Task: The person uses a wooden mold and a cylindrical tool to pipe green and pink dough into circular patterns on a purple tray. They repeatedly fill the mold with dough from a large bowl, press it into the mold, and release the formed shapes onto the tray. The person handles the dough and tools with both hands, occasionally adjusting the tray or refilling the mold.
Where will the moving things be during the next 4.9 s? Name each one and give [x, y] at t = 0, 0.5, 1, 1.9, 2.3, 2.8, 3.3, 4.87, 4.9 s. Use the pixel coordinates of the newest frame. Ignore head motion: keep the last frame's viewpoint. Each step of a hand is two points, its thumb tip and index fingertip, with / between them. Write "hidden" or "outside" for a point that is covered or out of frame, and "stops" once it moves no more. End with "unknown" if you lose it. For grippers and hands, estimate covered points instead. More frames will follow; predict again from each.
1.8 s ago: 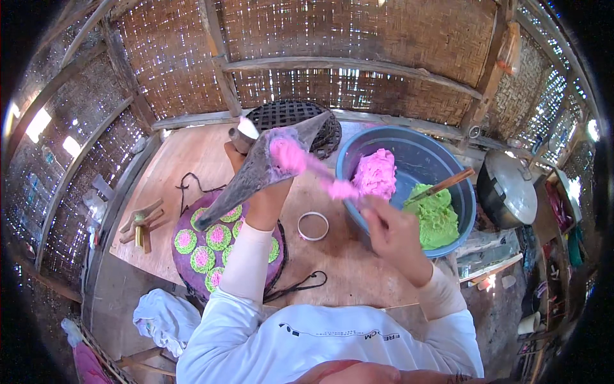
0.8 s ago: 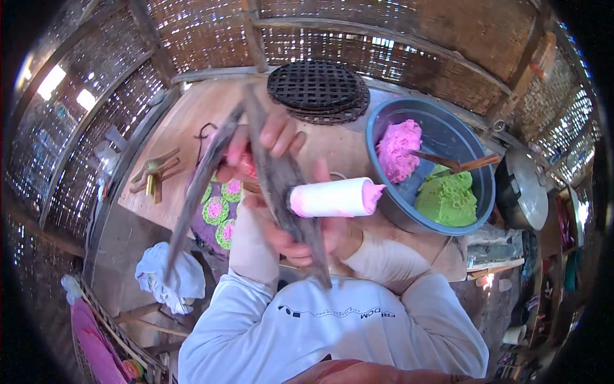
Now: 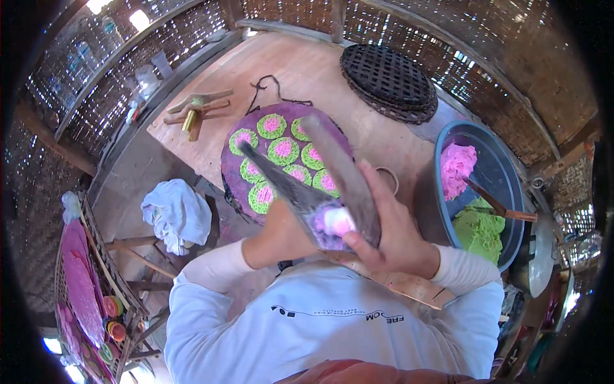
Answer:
dark wooden dough mold with red nozzle: [319, 216] [310, 189] [305, 204] [320, 156] [399, 128] [391, 132] [397, 134] stops
dark wooden plunger with white cylinder: [353, 192] [341, 168] [324, 185] [350, 139] [383, 116] [376, 133] [379, 138] stops
purple-lined tray of green and pink dough rounds: [283, 163] [283, 163] [283, 163] [283, 163] [283, 163] [289, 169] [302, 172] [329, 14] [327, 11]
left hand: [342, 240]/[340, 205] [263, 174]/[287, 119] [235, 143]/[244, 153] [215, 59]/[263, 44] [183, 159]/[187, 162] [237, 208]/[240, 220] [260, 215]/[260, 229] outside outside
right hand: [351, 234]/[370, 162] [364, 192]/[339, 208] [335, 187]/[331, 212] [375, 168]/[350, 171] [383, 143]/[398, 143] [381, 159]/[398, 149] [287, 261]/[288, 238] [419, 50]/[413, 50] [419, 42]/[415, 43]

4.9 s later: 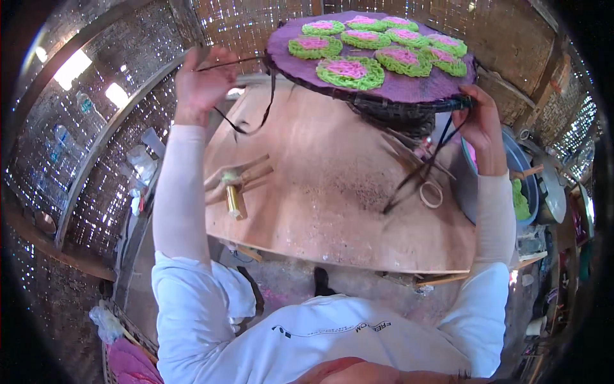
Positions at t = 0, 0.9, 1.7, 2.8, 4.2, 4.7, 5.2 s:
purple-lined tray of green and pink dough rounds: [369, 60] [272, 113] [270, 120] stops
small green cup: hidden hidden hidden outside [244, 122] [233, 126] [235, 122]
small yellow cup: hidden hidden hidden outside [240, 116] [223, 114] [253, 89]
small brownish-pink cup: hidden hidden hidden outside [246, 117] [235, 120] [273, 95]
small pink cup: hidden hidden hidden outside [247, 113] [237, 116] [274, 92]
left hand: [197, 51]/[223, 51] [150, 117]/[156, 117] [219, 176]/[212, 161] outside [215, 233]/[210, 228] [184, 195]/[182, 191] [187, 188]/[186, 186]
right hand: [467, 87]/[465, 88] [314, 118]/[309, 118] [261, 161]/[260, 158] outside [254, 111]/[252, 111] [243, 112]/[241, 116] [282, 91]/[284, 92]

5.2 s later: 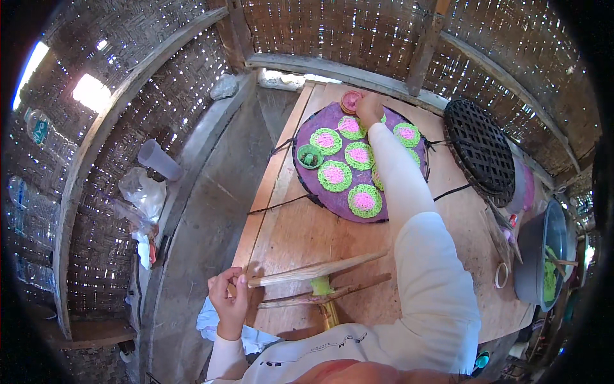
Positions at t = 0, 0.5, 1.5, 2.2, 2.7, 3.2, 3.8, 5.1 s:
small brownish-pink cup: [351, 104] [377, 89] [425, 147] [419, 126] [395, 112] stops
small pink cup: [353, 100] [382, 85] [401, 191] [390, 201] stops
left hand: [242, 277]/[239, 273] [241, 279]/[239, 275] [254, 304]/[251, 298] [252, 315]/[248, 310] [250, 308]/[245, 304] [246, 312]/[242, 309] [248, 321]/[241, 315] [324, 348]/[316, 344]
right hand: [362, 99]/[363, 99] [386, 89]/[382, 87] [401, 179]/[399, 176] [426, 120]/[430, 123] [398, 104]/[402, 104] [349, 103]/[351, 101] [395, 171]/[390, 166] [481, 156]/[483, 156]

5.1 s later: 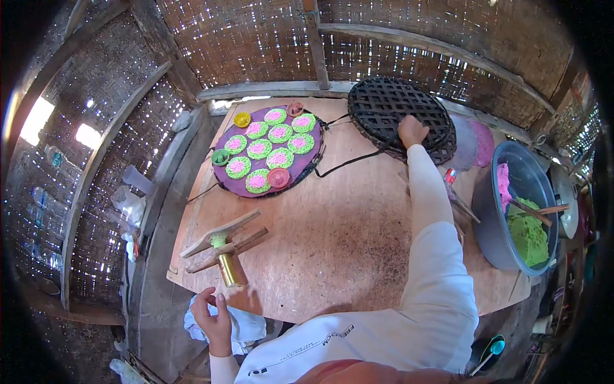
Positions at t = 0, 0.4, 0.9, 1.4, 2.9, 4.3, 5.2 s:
black woven round tray: [398, 113] [397, 112] [392, 106] [341, 188] [339, 282] stops
left hand: [220, 297]/[213, 292] [220, 292]/[214, 288] [219, 308]/[214, 306] [235, 339]/[240, 350] unknown
right hand: [399, 121]/[403, 122] [384, 116]/[393, 116] [396, 107]/[406, 107] [382, 216]/[390, 210] outside [412, 216]/[416, 213] [456, 254]/[457, 249]

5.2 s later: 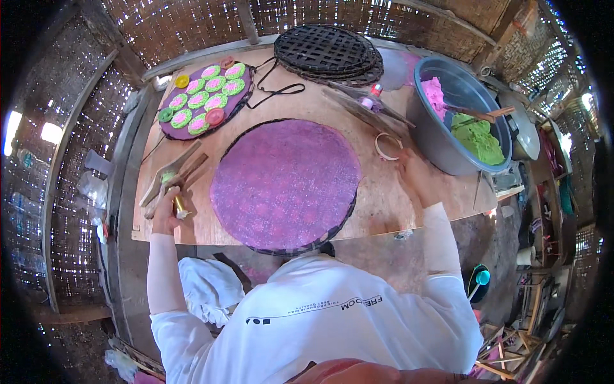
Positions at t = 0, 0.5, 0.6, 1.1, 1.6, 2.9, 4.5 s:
wooden dough mold with brass tube: [175, 184] [161, 225] [171, 222] [206, 236] [206, 229] [226, 212] [180, 229]
pale wooden plunger with white cylinder: [167, 172] [136, 214] [147, 211] [217, 217] [207, 208] [240, 200] [159, 215]
white plastic ring: [389, 146] [310, 172] [272, 205] [259, 222] stops
left hand: [177, 187]/[180, 184] [178, 217]/[172, 210] [189, 219]/[181, 211] [248, 228]/[226, 194] [140, 198]/[154, 184] [183, 186]/[191, 197] [198, 218]/[180, 209]
right hand: [399, 162]/[398, 157] [332, 190]/[327, 185] [296, 213]/[290, 211] [273, 226]/[273, 227] [275, 185]/[293, 213] [283, 193]/[320, 195] [279, 234]/[254, 193]

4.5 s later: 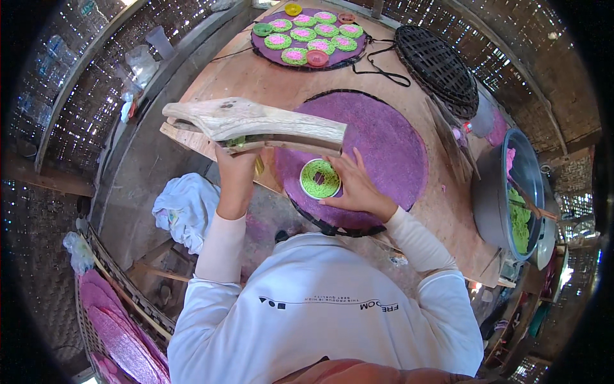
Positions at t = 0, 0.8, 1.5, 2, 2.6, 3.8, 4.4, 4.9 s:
wooden dough mold with brass tube: [245, 146] [290, 195] [305, 200] [395, 213] [545, 223] [516, 202] [508, 191] [511, 175]
pale wooden plunger with white cylinder: [230, 117] [327, 166] [470, 256] [462, 163] [549, 179] [518, 166] [514, 168] [510, 132]
wooden spatula with pink dough: [522, 194] [522, 194] [522, 194] [522, 194] [532, 168] [539, 170] stops
wooden spatula with green dough: [539, 211] [539, 211] [539, 211] [539, 211] [539, 211] [522, 209] [540, 238] [551, 231]
white plastic ring: [320, 179] [353, 201] stops
left hand: [262, 144]/[246, 124] [327, 179]/[337, 144] [303, 217]/[310, 195] [437, 197]/[430, 165] [550, 207]/[554, 186] [523, 185]/[518, 162] [511, 184]/[517, 171] [510, 174]/[519, 156]
right hand: [325, 203]/[326, 151] [422, 159]/[432, 127] [452, 236]/[486, 215] [490, 163]/[478, 157] [533, 157]/[536, 153] [509, 215]/[509, 215] [532, 238]/[531, 234] [528, 208]/[530, 198]

